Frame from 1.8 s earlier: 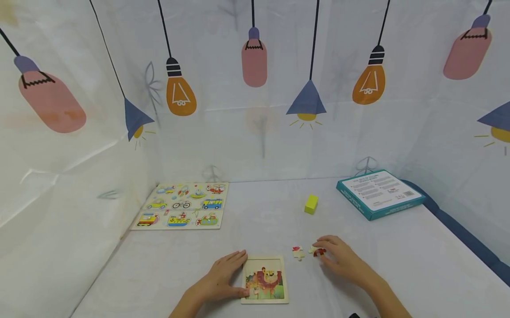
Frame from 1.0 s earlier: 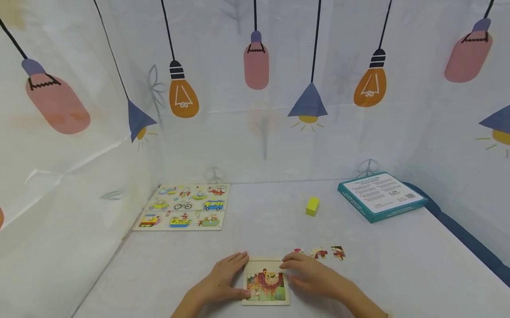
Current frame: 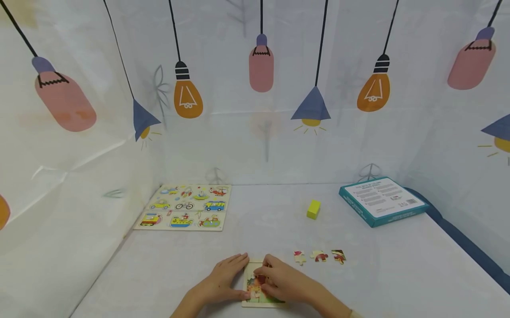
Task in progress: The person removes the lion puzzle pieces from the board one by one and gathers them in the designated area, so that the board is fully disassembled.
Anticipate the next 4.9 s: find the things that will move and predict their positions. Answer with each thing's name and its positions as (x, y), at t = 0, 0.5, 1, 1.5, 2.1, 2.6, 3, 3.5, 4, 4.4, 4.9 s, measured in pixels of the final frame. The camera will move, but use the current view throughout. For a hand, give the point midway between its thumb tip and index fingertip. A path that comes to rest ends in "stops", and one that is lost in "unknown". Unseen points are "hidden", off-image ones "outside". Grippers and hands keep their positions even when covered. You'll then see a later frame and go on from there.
lion puzzle edge piece with green and orange patches: (251, 284) (251, 284) (250, 282) (251, 281) (249, 281) (249, 279) (250, 278) (250, 275) (257, 269) (274, 267) (295, 263)
right hand: (257, 286) (252, 287) (250, 288) (250, 287) (247, 287) (247, 282) (249, 283) (249, 277) (257, 272) (275, 267) (296, 265)

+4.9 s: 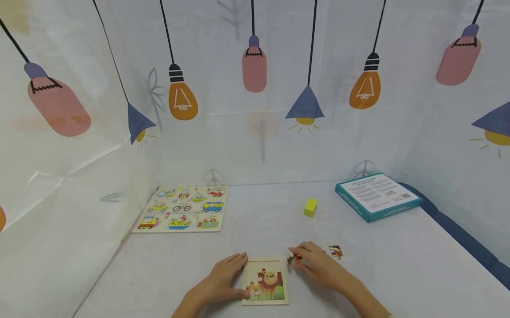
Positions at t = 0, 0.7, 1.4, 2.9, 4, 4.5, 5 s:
lion puzzle edge piece with green and orange patches: (293, 260) (302, 265) (303, 272) hidden (307, 271) stops
right hand: (294, 262) (303, 270) (304, 276) (278, 290) (265, 283) stops

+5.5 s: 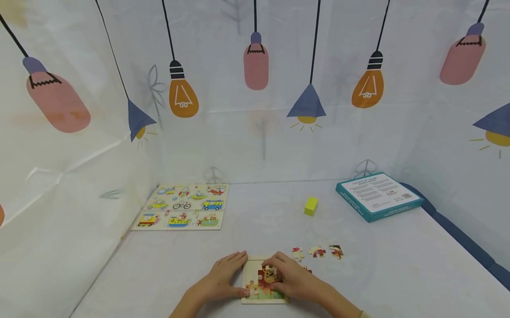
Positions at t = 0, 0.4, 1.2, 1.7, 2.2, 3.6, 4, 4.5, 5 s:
lion puzzle center piece with red mane: (265, 276) (266, 276) (266, 276) (265, 276) (261, 279) (266, 275) (283, 265) (306, 264) (321, 270)
right hand: (265, 281) (265, 281) (265, 279) (265, 277) (261, 281) (266, 278) (284, 267) (309, 266) (324, 272)

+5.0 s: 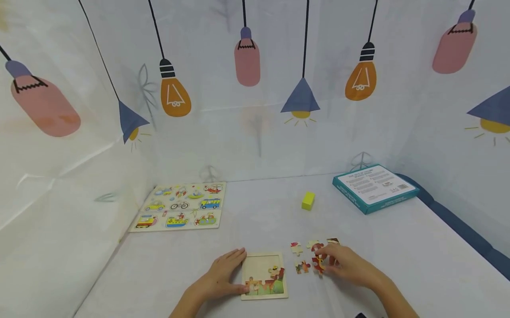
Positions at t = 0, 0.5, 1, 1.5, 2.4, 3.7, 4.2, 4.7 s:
right hand: (322, 266) (323, 273) (325, 270) (324, 267) (291, 277) (278, 281) stops

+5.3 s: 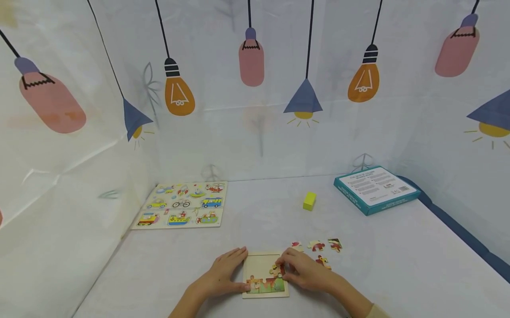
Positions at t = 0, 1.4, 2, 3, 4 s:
lion puzzle edge piece with yellow face: (277, 270) (281, 265) (298, 256) (339, 258) (342, 262)
right hand: (279, 276) (283, 267) (298, 258) (343, 264) (345, 267)

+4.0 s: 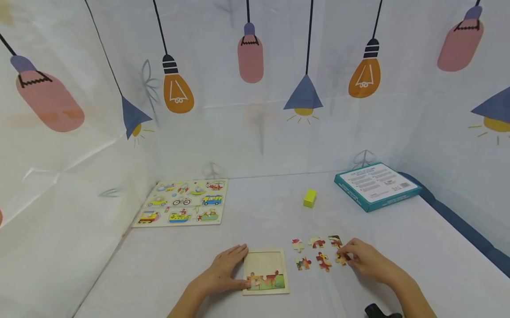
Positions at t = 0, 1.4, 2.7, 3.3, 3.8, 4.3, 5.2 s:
right hand: (345, 264) (334, 262) (260, 282) (255, 287) stops

